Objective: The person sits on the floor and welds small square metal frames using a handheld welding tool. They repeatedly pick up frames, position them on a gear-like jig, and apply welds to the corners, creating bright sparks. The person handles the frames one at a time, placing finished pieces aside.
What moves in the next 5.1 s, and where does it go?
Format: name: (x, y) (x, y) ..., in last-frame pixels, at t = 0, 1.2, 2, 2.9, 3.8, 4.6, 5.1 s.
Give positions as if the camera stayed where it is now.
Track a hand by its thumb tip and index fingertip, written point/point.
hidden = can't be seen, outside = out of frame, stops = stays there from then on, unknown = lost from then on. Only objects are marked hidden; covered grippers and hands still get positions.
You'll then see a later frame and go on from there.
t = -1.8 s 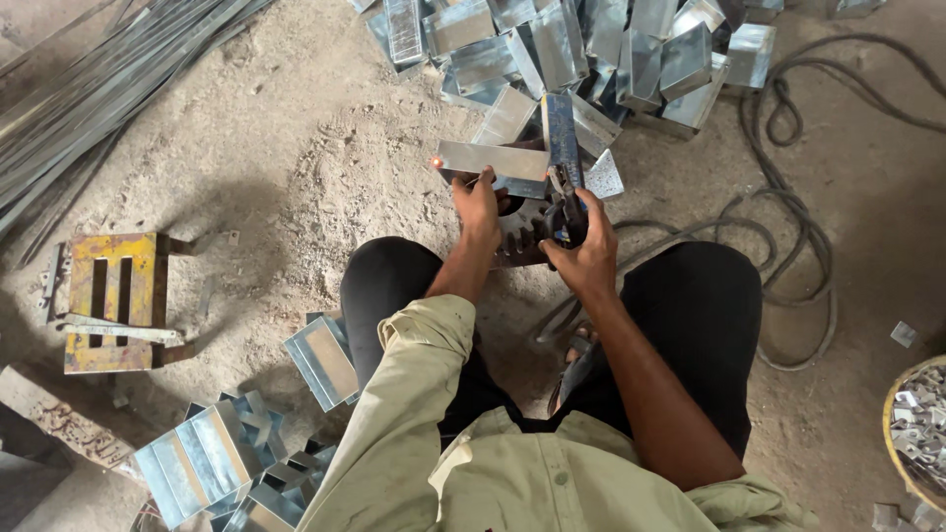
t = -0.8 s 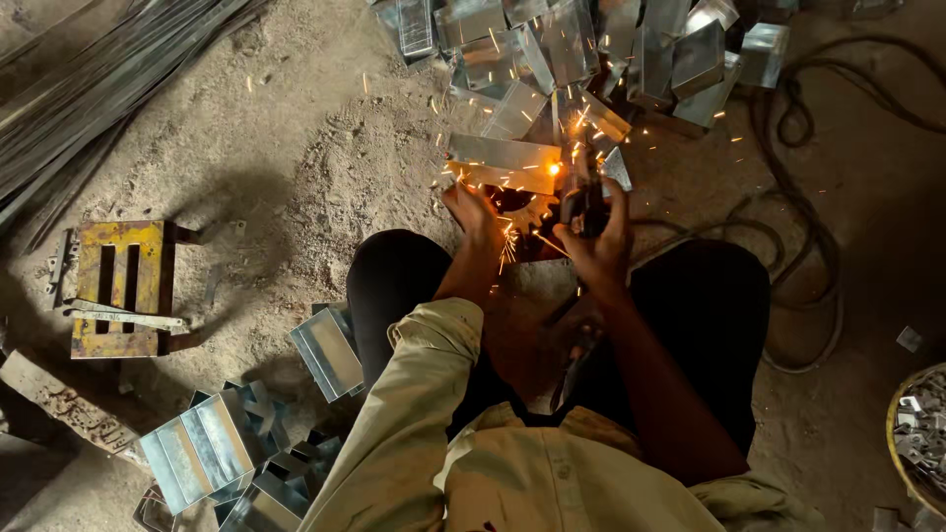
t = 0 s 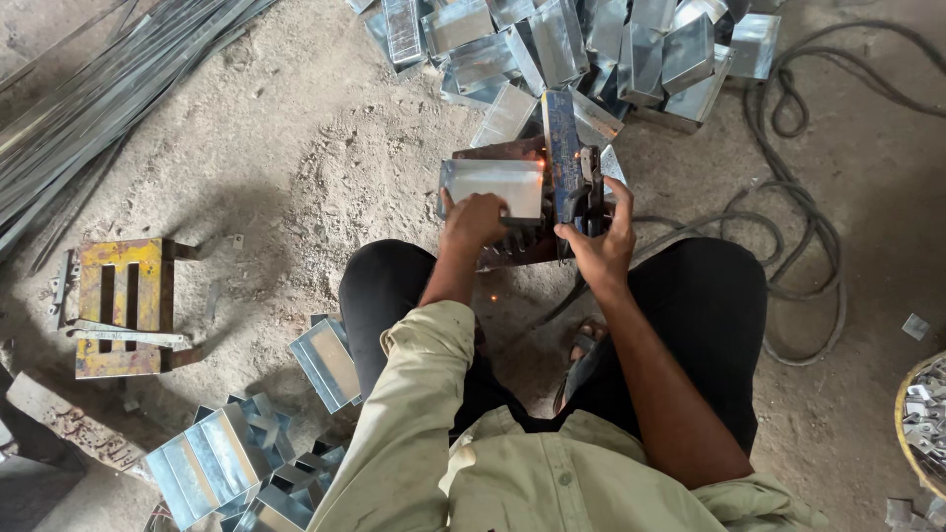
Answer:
black welding electrode holder: (588, 199) (582, 214) (605, 198) (579, 212) (562, 217) (606, 190) (684, 201)
rectangular sheet-metal frame: (492, 189) (504, 183) (516, 180) (481, 171) (493, 172) (495, 168) hidden
left hand: (503, 228)/(505, 216) (476, 142)/(472, 127) (500, 171)/(487, 136) (481, 176)/(454, 167) (459, 191)/(462, 192) (479, 172)/(481, 176) outside
right hand: (559, 227)/(606, 180) (555, 237)/(587, 189) (582, 219)/(621, 176) (553, 236)/(593, 186) (540, 240)/(571, 189) (578, 216)/(621, 177) (713, 186)/(682, 172)

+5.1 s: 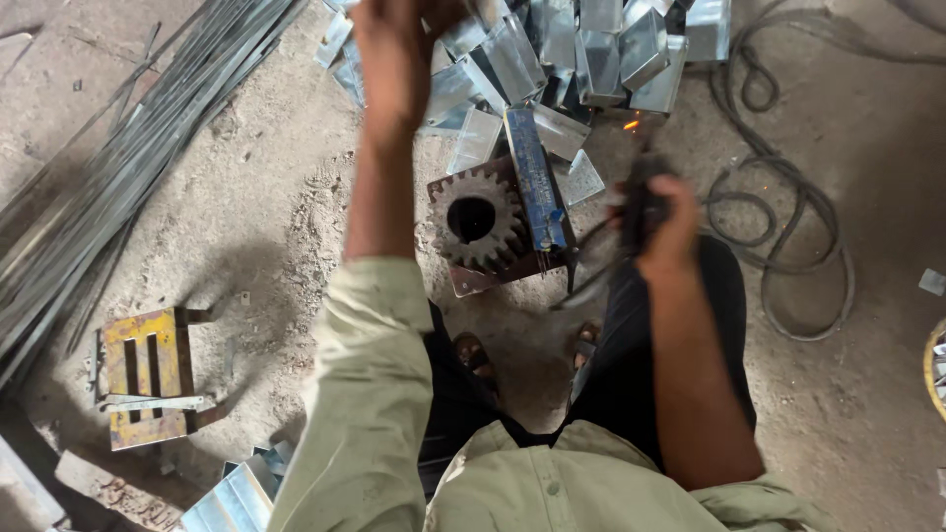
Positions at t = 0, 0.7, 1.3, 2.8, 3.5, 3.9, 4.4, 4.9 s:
black welding electrode holder: (641, 199) (692, 189) (697, 191) (599, 202) (600, 200) (602, 196) (583, 212) (648, 208)
thin welding rod: hidden hidden (553, 337) (514, 179) (499, 175) (460, 186) (456, 175) (498, 149)
left hand: outside (539, 269)/(536, 269) (583, 408)/(591, 412) (484, 192)/(475, 185) (470, 190)/(461, 182) (457, 190)/(450, 183) (437, 191)/(440, 173) (332, 342)/(289, 316)
right hand: (664, 181)/(636, 171) (732, 172)/(688, 169) (713, 176)/(694, 161) (598, 222)/(577, 201) (599, 221)/(578, 199) (592, 226)/(586, 208) (565, 245)/(566, 222) (661, 188)/(644, 183)

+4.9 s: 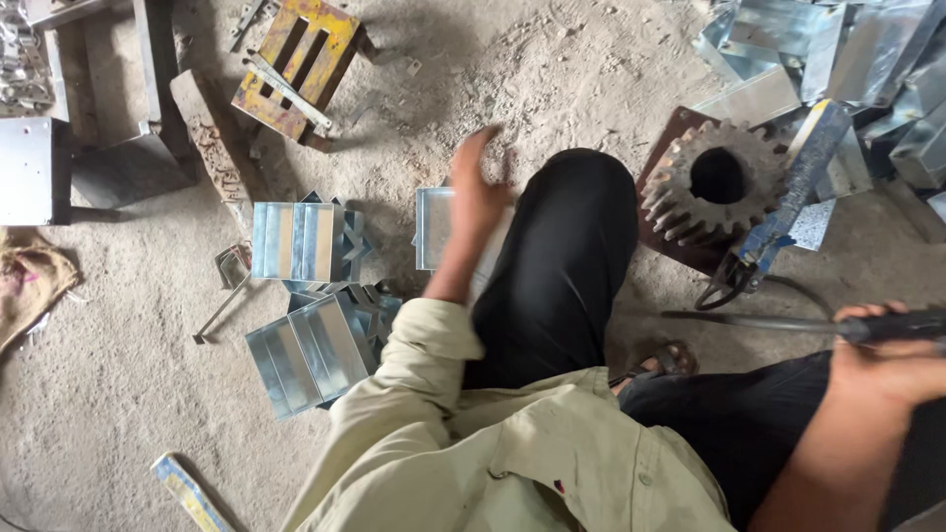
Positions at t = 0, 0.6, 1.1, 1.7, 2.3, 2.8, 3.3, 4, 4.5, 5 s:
black welding electrode holder: (899, 325) outside outside outside outside outside outside outside outside outside
rectangular sheet-metal frame: (448, 231) (446, 227) (687, 40) (761, 155) (794, 149) (788, 146) (793, 154) stops
thin welding rod: (850, 148) outside outside outside outside outside outside outside outside outside
left hand: (505, 184)/(498, 130) (465, 239)/(459, 227) (647, 9)/(659, 10) (774, 126)/(772, 126) (748, 80)/(762, 74) (741, 100)/(748, 96) (753, 108)/(758, 103) (749, 110)/(754, 105) (746, 120)/(746, 111) (744, 120)/(745, 108)
right hand: (945, 321)/(920, 301) (925, 320)/outside (914, 331)/outside (906, 370)/outside (879, 388)/outside (888, 388)/outside (878, 388)/outside (908, 401)/outside (870, 383)/outside (860, 380)/outside

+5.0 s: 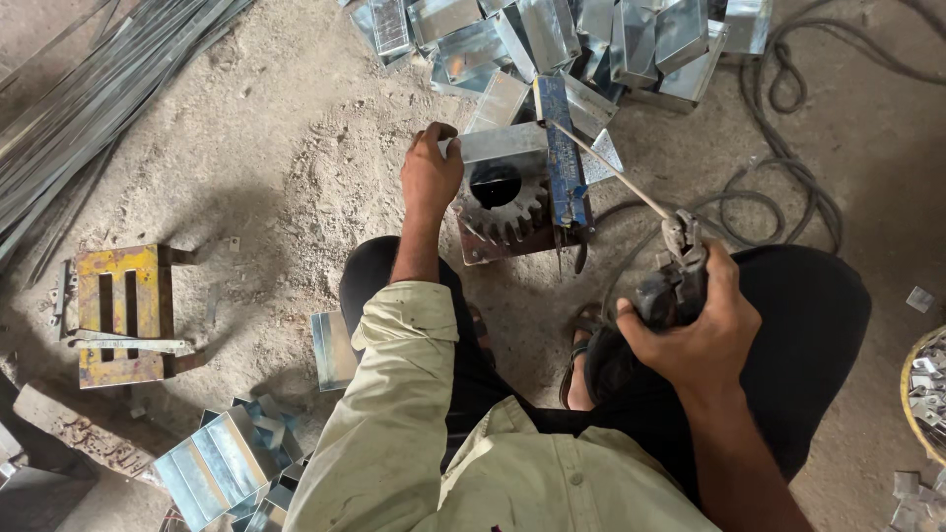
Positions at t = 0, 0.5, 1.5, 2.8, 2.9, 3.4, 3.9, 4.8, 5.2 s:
black welding electrode holder: (677, 276) (678, 274) (683, 277) (696, 280) (712, 276) (719, 274) (726, 278) (674, 288) (666, 281)
rectangular sheet-metal frame: (500, 146) (496, 145) (501, 144) (497, 142) (497, 142) (503, 144) (513, 148) (472, 137) (472, 135)
thin welding rod: (610, 168) (607, 168) (614, 171) (638, 156) (640, 155) (646, 153) (649, 153) (600, 178) (594, 174)
left hand: (455, 142)/(450, 133) (448, 139)/(445, 130) (450, 134)/(447, 127) (448, 138)/(419, 105) (433, 122)/(435, 118) (477, 147)/(473, 103) (492, 176)/(482, 148) (472, 137)/(477, 141) (467, 139)/(474, 138)
right hand: (626, 295)/(704, 232) (626, 295)/(702, 229) (631, 298)/(708, 234) (641, 303)/(711, 247) (649, 291)/(732, 245) (651, 288)/(743, 241) (656, 287)/(749, 246) (624, 307)/(699, 245) (617, 300)/(691, 241)

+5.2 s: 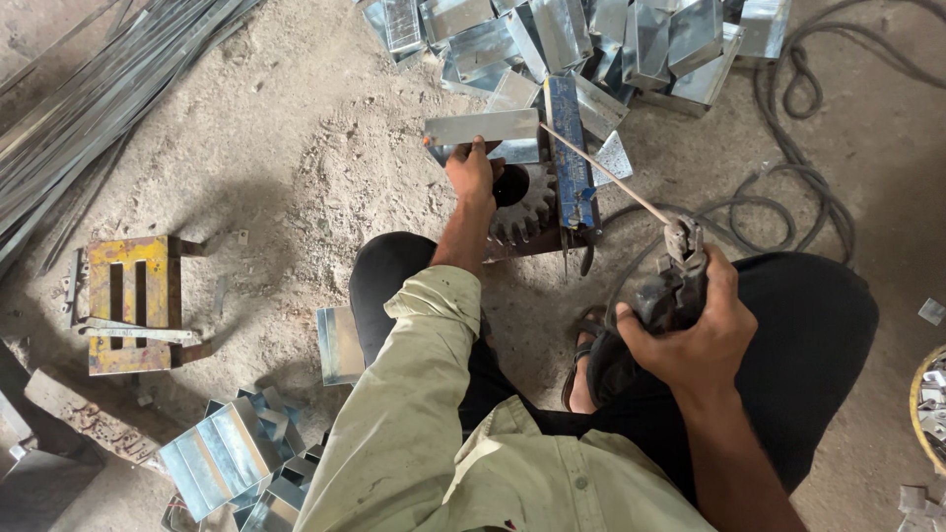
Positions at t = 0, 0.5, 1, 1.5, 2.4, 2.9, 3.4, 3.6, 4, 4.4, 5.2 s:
black welding electrode holder: (676, 281) (683, 280) (680, 280) (679, 279) (709, 275) (708, 278) (700, 280) (701, 276) (695, 277) (699, 275) (717, 273)
rectangular sheet-metal frame: (482, 134) (483, 133) (483, 132) (482, 132) (500, 161) (500, 156) stops
thin welding rod: (605, 173) (608, 177) (606, 176) (605, 176) (631, 163) (630, 167) (623, 177) (630, 176) (622, 177) (625, 177) (636, 162)
left hand: (477, 138)/(484, 137) (484, 132)/(490, 137) (479, 135)/(483, 135) (481, 136)/(482, 135) (511, 154)/(517, 156) (490, 144)/(494, 142) (494, 140)/(490, 121) (481, 143)/(483, 109) (462, 130)/(470, 106) (471, 146)/(467, 107) (500, 180)/(492, 147)
right hand: (625, 300)/(702, 241) (630, 305)/(696, 249) (628, 301)/(704, 241) (630, 302)/(693, 253) (648, 294)/(730, 240) (648, 300)/(737, 241) (644, 302)/(724, 240) (648, 306)/(706, 255) (641, 300)/(720, 236) (645, 299)/(706, 250) (653, 293)/(737, 241)

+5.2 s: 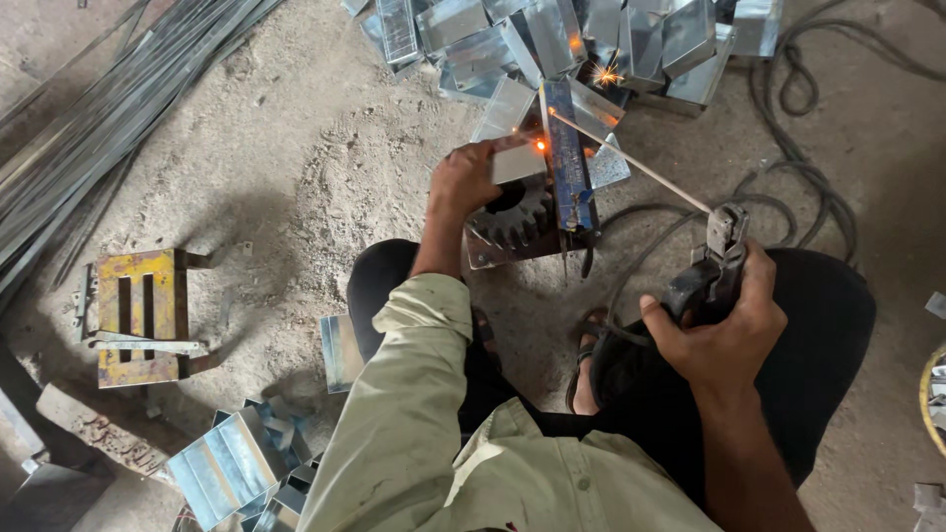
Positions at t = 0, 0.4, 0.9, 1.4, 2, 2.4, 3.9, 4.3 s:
black welding electrode holder: (712, 270) (682, 280) (664, 281) (671, 279) (663, 276) (681, 275) (763, 267) (692, 258)
rectangular sheet-metal frame: (506, 160) (471, 142) (474, 140) (477, 140) (479, 139) (476, 137) hidden hidden
thin welding rod: (630, 161) (606, 176) (590, 177) (600, 177) (592, 176) (611, 166) (667, 72) (579, 115)
left hand: (499, 183)/(490, 149) (467, 141)/(464, 142) (469, 144)/(475, 146) (473, 142)/(477, 145) (477, 140)/(477, 144) (471, 139)/(476, 138) (324, 370)/(325, 368) (394, 353)/(382, 350)
right hand: (650, 291)/(732, 238) (631, 300)/(708, 235) (616, 301)/(686, 241) (620, 299)/(692, 240) (614, 300)/(670, 248) (626, 294)/(701, 238) (740, 259)/(757, 251) (664, 262)/(703, 231)

